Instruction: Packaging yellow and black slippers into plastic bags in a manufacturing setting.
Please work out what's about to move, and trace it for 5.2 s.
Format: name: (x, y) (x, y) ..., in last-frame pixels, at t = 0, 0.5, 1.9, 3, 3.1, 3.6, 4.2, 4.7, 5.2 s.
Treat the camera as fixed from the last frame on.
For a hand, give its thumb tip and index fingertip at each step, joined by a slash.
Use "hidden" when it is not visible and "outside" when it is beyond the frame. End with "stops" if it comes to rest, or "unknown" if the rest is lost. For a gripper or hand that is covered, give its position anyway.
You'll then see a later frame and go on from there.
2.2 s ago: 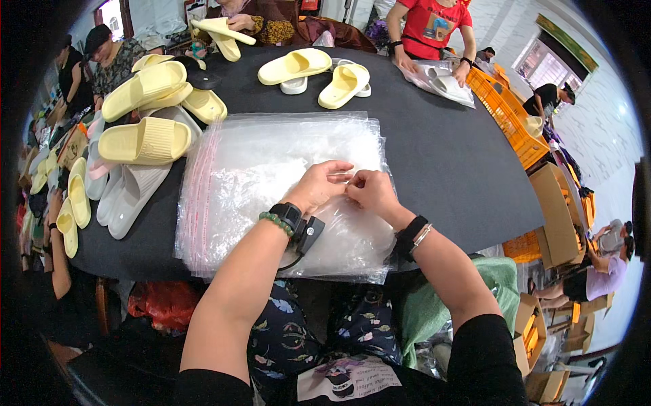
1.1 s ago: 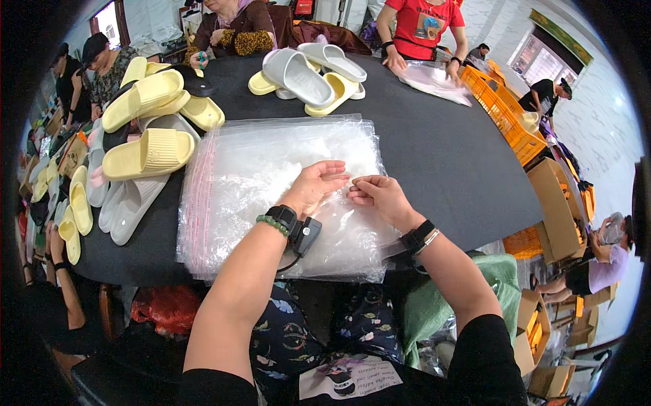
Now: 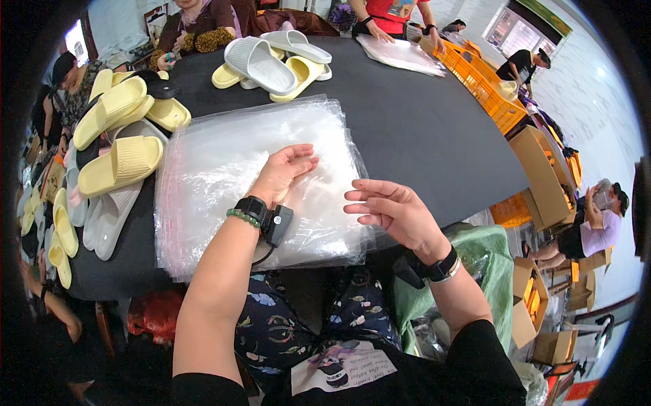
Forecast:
bagged white slippers: hidden hidden (449, 317) (445, 316) (446, 318) (442, 321) (488, 285) (497, 143) (405, 144)
left hand: (311, 165)/(313, 149) (304, 153)/(310, 148) (285, 152)/(292, 145) (291, 155)/(299, 149) (291, 154)/(299, 149) (293, 154)/(300, 149) (293, 155)/(300, 150) (296, 156)/(303, 151) (298, 157)/(306, 153)
right hand: (371, 198)/(356, 186) (446, 236)/(440, 237) (507, 324)/(503, 320) (458, 320)/(465, 297) (458, 326)/(464, 303) (459, 331)/(466, 318) (503, 304)/(511, 294) (529, 169)/(545, 160) (466, 205)/(472, 191)

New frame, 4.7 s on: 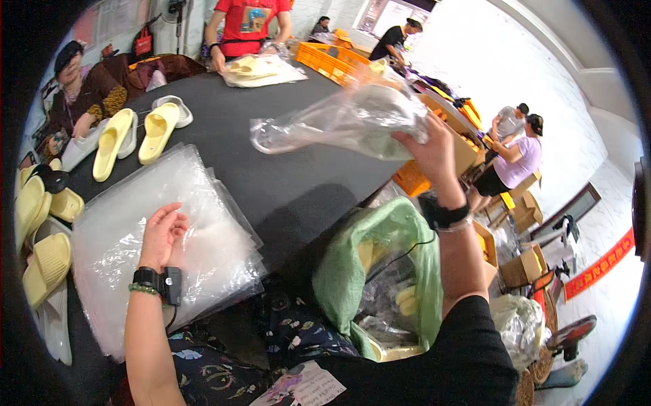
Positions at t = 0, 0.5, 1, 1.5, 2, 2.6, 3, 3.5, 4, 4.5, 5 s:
bagged white slippers: (356, 124) (269, 162) stops
bunch of bagged black and yellow slippers: hidden hidden (380, 263) (380, 263) (384, 252) (382, 258) (385, 259) (383, 259) (381, 270) (379, 274) (406, 285)
right hand: (396, 135)/(411, 119) (347, 196)/(347, 180) (380, 275)/(379, 261) (370, 269)/(366, 260) (364, 272)/(359, 263) (342, 261)/(343, 247) (350, 258)/(357, 250) (349, 273)/(353, 264) (355, 290)/(352, 281) (377, 297)/(367, 293) (413, 295)/(394, 269)

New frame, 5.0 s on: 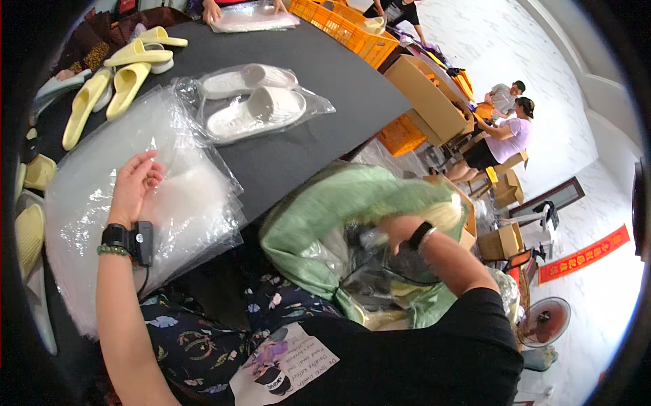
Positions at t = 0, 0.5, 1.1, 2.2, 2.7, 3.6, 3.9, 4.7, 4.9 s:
bunch of bagged black and yellow slippers: (392, 242) (429, 129) (275, 23) (248, 78) (264, 111) stops
bagged yellow slippers: hidden hidden hidden hidden hidden (406, 276) (399, 277) (383, 282) (388, 284)
left hand: (150, 161)/(157, 154) (146, 161)/(153, 154) (153, 160)/(160, 153) (152, 161)/(160, 157) (149, 162)/(156, 156) (139, 163)/(145, 154) (135, 164)/(142, 154) (126, 161)/(134, 152) (133, 160)/(139, 151)
right hand: (397, 254)/(378, 225) (470, 141)/(464, 77) (306, 34)/outside (240, 123)/(237, 84) (357, 116)/(363, 100) (431, 252)/(438, 245) unknown

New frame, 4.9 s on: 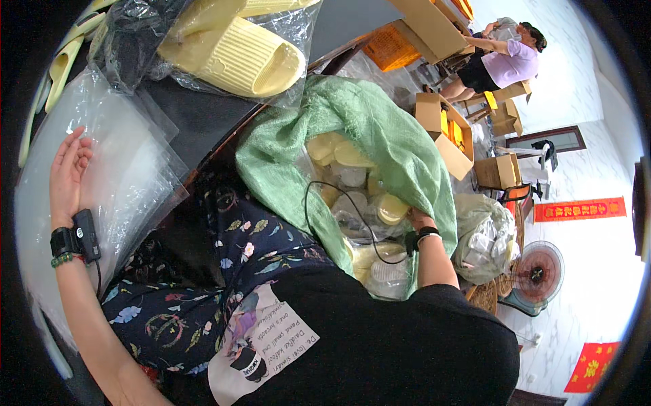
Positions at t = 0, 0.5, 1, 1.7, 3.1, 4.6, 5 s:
bagged yellow slippers: (392, 208) (398, 172) outside (331, 18) stops
bagged black slippers: hidden hidden hidden hidden (365, 223) (355, 213) (354, 213)
green woven sack: (346, 178) (346, 178) (346, 178) (346, 178) (357, 189) (353, 177) (353, 177)
right hand: (407, 206)/(406, 200) (431, 182)/(423, 184) outside (355, 103)/(356, 105) (461, 312)/(461, 310) (354, 244)/(345, 218) (351, 242)/(341, 220)

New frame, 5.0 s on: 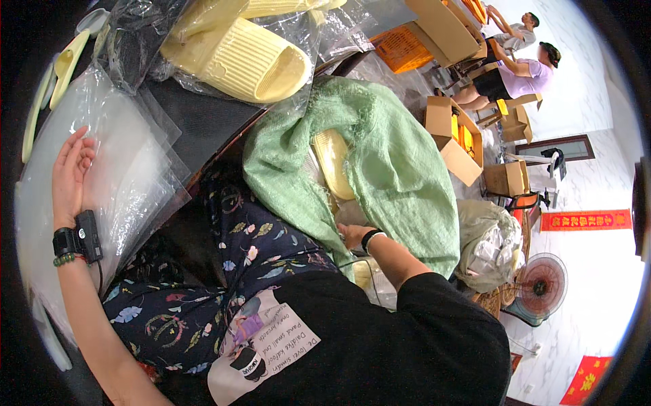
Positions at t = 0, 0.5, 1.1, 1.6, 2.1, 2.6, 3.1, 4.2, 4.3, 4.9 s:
bagged yellow slippers: hidden hidden (373, 214) (351, 235) (347, 247) (345, 249) (347, 249) (400, 226) (416, 174) (485, 37)
bagged black slippers: (350, 218) (348, 220) (384, 185) (348, 204) hidden hidden hidden (413, 183) (455, 171) (535, 51)
right hand: (347, 247)/(337, 225) (348, 242)/(342, 220) (396, 200)/(393, 182) (359, 222)/(350, 201) (330, 237)/(325, 197) (331, 239)/(323, 201) (335, 238)/(323, 206) (410, 199)/(407, 171) (448, 181)/(452, 151) (529, 51)/(541, 40)

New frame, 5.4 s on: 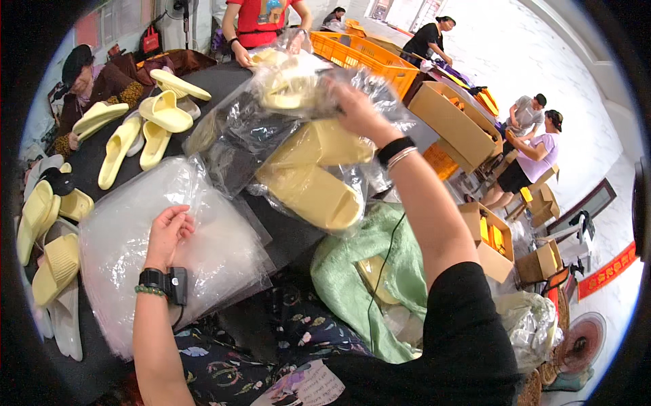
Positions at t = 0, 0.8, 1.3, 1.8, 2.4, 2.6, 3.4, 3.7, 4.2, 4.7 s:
bagged yellow slippers: (290, 86) (278, 82) (278, 82) (278, 82) (278, 82) (278, 82) (277, 62) (231, 47) (94, 199) (142, 249)
left hand: (182, 214)/(188, 209) (180, 217)/(187, 211) (166, 211)/(172, 204) (167, 214)/(171, 206) (191, 217)/(196, 212) (212, 228)/(212, 218) (241, 247)/(236, 227) (238, 240)/(233, 220) (119, 254)/(106, 241) (103, 276)/(104, 290)
right hand: (342, 109)/(330, 89) (380, 139)/(378, 115) (413, 284)/(410, 276) (406, 327)/(405, 320) (353, 185)/(358, 163) (297, 144)/(301, 108) (317, 12)/(311, 13) outside (131, 251)/(96, 216) (180, 315)/(158, 296)

